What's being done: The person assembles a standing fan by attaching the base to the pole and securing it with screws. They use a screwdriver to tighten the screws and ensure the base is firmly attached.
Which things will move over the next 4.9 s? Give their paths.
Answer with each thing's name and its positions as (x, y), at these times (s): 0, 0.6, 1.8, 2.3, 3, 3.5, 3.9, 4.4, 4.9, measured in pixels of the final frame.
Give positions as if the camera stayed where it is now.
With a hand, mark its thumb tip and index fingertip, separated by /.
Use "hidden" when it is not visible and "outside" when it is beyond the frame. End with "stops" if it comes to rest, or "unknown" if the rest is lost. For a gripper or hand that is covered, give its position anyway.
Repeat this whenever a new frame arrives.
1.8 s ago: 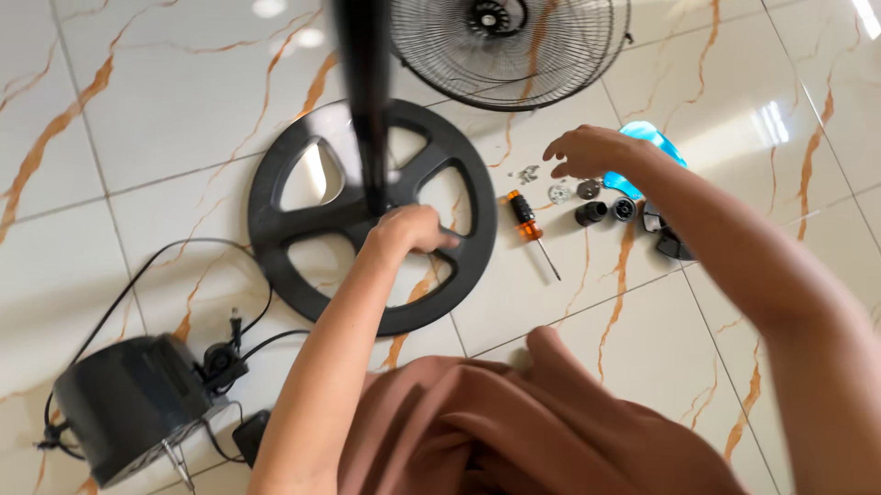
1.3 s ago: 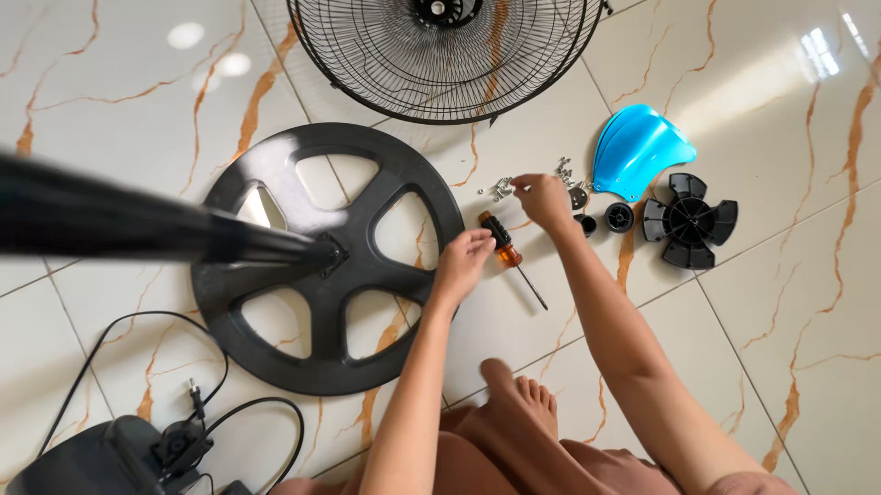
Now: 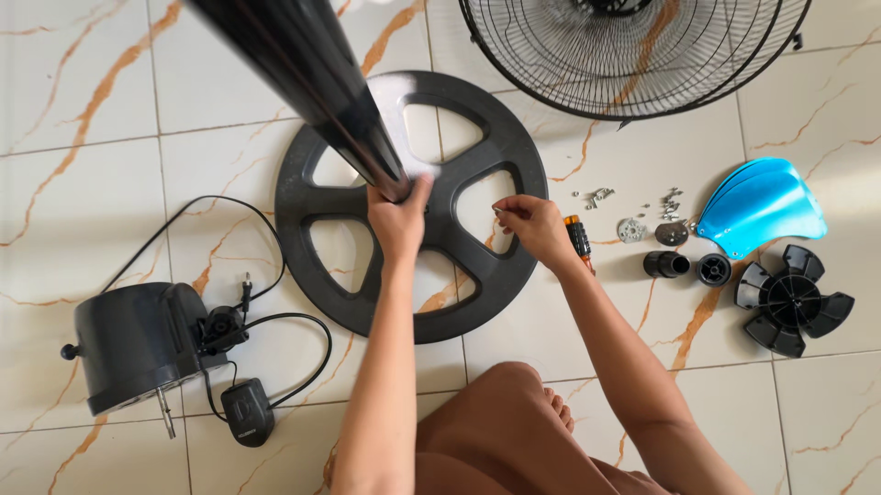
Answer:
black fan base with pole: (410, 203) (397, 184) (379, 198) (381, 198) (385, 200) (403, 193) (452, 181) (450, 181) (460, 182)
small silver screw: (496, 210) (648, 178) (435, 200) (434, 202) hidden hidden hidden (430, 178) (432, 176)
left hand: (425, 179)/(383, 168) (273, 80)/(250, 85) (354, 130)/(408, 130) (350, 135)/(381, 158) (345, 142)/(369, 162) (316, 152)/(339, 164) (308, 149)/(306, 160) (359, 130)/(311, 136) (467, 233)/(436, 172)
right hand: (502, 214)/(498, 208) (655, 188)/(659, 176) (445, 217)/(453, 205) (440, 214)/(447, 205) (447, 215)/(446, 198) (454, 231)/(452, 190) (469, 218)/(464, 206) (453, 227)/(441, 215) (445, 224)/(439, 218)

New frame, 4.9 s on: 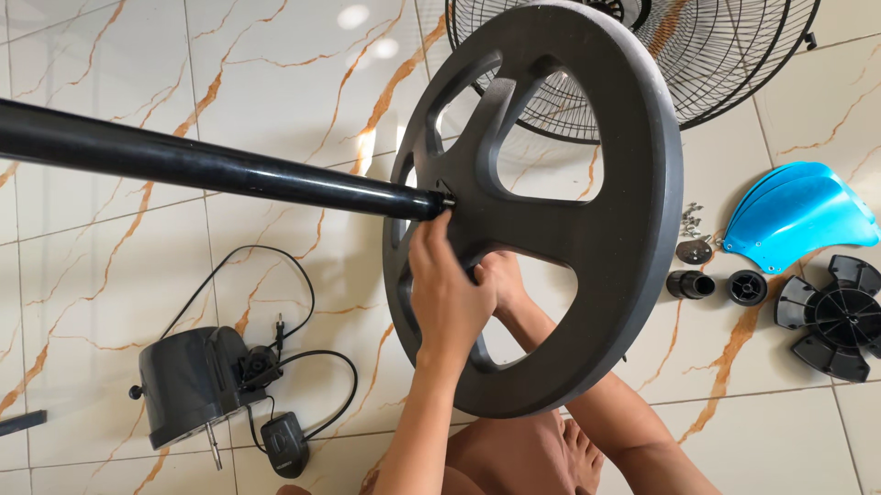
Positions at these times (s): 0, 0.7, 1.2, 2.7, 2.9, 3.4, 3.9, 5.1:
black fan base with pole: (475, 206) (483, 198) (483, 183) (456, 268) (458, 265) (459, 269) (472, 272) (489, 276)
left hand: (477, 267)/(435, 211) (448, 196)/(449, 193) (435, 178)/(437, 182) (468, 282)/(463, 277) (469, 282)/(464, 277) (471, 283)/(469, 279) (472, 314)/(480, 313) (489, 276)/(502, 266)
right hand: (467, 249)/(460, 244) (485, 245)/(472, 241) (630, 202)/(625, 200) (489, 283)/(481, 269) (480, 279)/(474, 264) (470, 281)/(471, 275) (479, 282)/(483, 281) (490, 257)/(489, 249)

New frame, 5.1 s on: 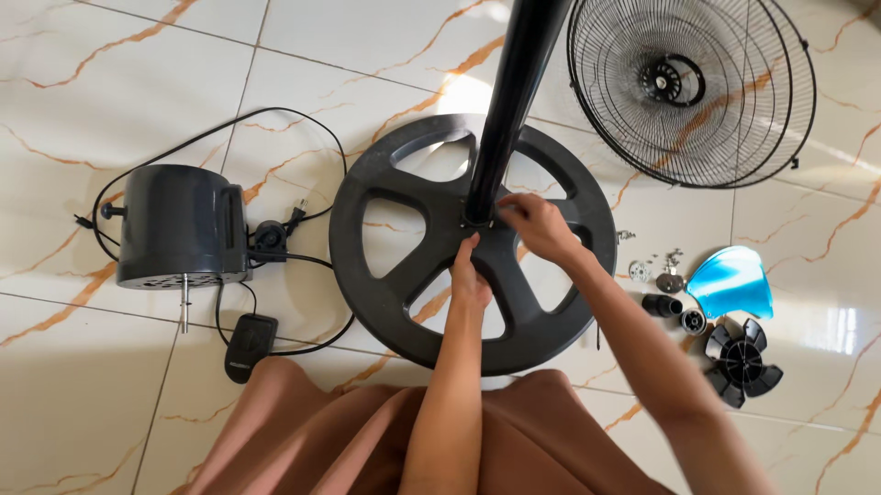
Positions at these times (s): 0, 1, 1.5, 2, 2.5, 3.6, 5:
left hand: (472, 234)/(480, 231) (483, 258)/(474, 249) (483, 256)/(475, 248) (489, 256)/(482, 248) (486, 256)/(480, 250) (484, 259)/(474, 251) (468, 250)/(465, 245)
right hand: (506, 215)/(502, 208) (499, 246)/(498, 235) (501, 247)/(504, 238) (500, 245)/(502, 236) (499, 246)/(503, 237) (491, 247)/(500, 246) (532, 179)/(532, 174)

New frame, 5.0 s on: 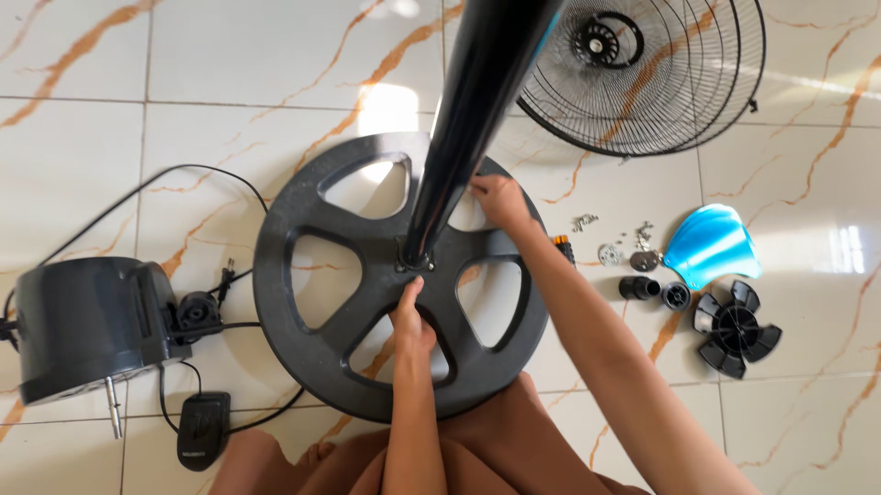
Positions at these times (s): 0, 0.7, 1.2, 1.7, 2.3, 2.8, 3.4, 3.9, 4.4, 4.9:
left hand: (419, 279)/(417, 273) (428, 277)/(420, 269) (431, 279)/(421, 269) stops
right hand: (474, 190)/(472, 185) (474, 239)/(476, 233) (448, 266)/(454, 252) (445, 266)/(443, 258) (444, 271)/(440, 259) (443, 268)/(445, 257) (440, 267)/(445, 258) (446, 264)/(441, 255) stops

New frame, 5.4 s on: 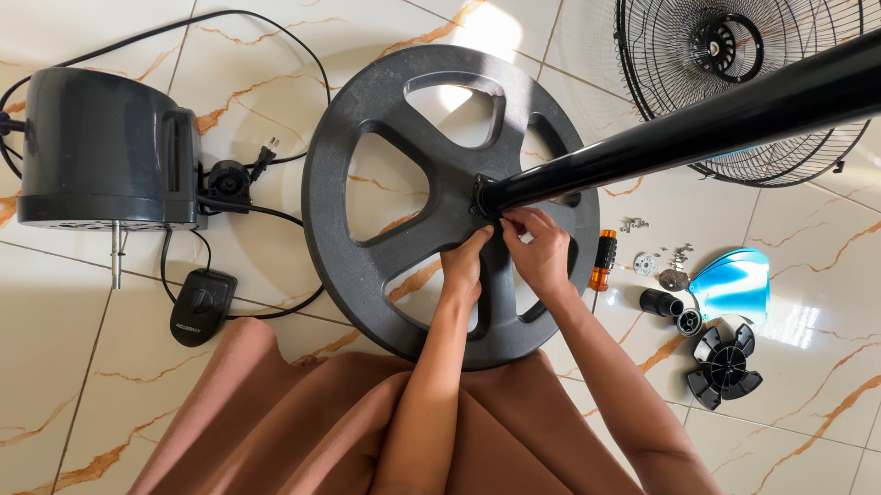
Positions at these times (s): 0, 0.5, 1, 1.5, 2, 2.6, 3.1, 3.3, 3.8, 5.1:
right hand: (506, 222)/(508, 211) (509, 220)/(516, 210) (507, 221)/(518, 209) (515, 236)/(516, 211) (515, 253)/(513, 222) (522, 251)/(517, 220) (519, 252)/(511, 225) (514, 231)/(517, 212) (507, 226)/(508, 218) (500, 219)/(504, 213)

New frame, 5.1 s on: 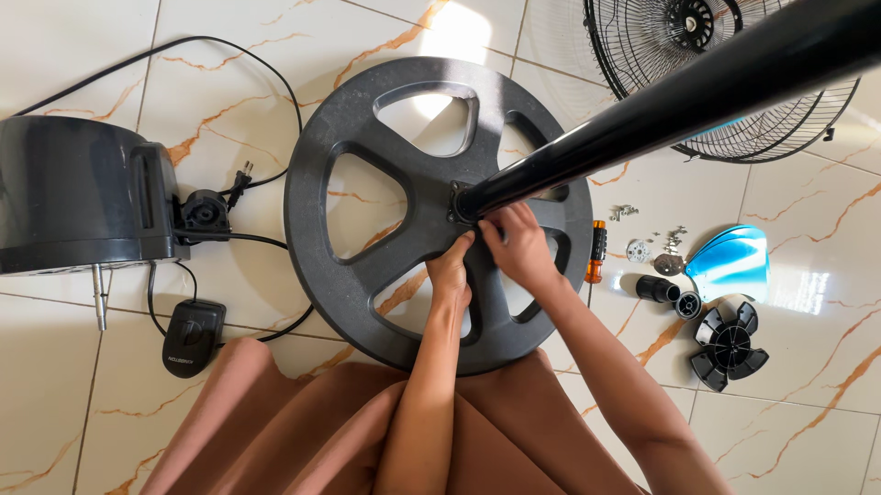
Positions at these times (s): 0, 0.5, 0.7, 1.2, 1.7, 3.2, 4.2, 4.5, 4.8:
black fan base with pole: (452, 209) (450, 209) (450, 209) (451, 191) (459, 179) (459, 179) (460, 180) (473, 181) (522, 182)
small silver screw: hidden hidden hidden hidden hidden (614, 200) (570, 219) (608, 222) hidden
left hand: (471, 234)/(459, 221) (469, 235)/(459, 221) (467, 231)/(456, 218) (450, 220)/(439, 232) (525, 240)/(514, 221) (562, 243)/(560, 231) (450, 321)/(474, 274) (463, 329)/(493, 279) (530, 347)/(564, 288)
right hand: (484, 224)/(488, 217) (481, 227)/(486, 211) (477, 225)/(489, 214) (478, 215)/(481, 210) (560, 207)/(555, 191) (609, 205)/(615, 206) (576, 224)/(569, 223) (622, 237)/(611, 229) (688, 246)/(688, 230)

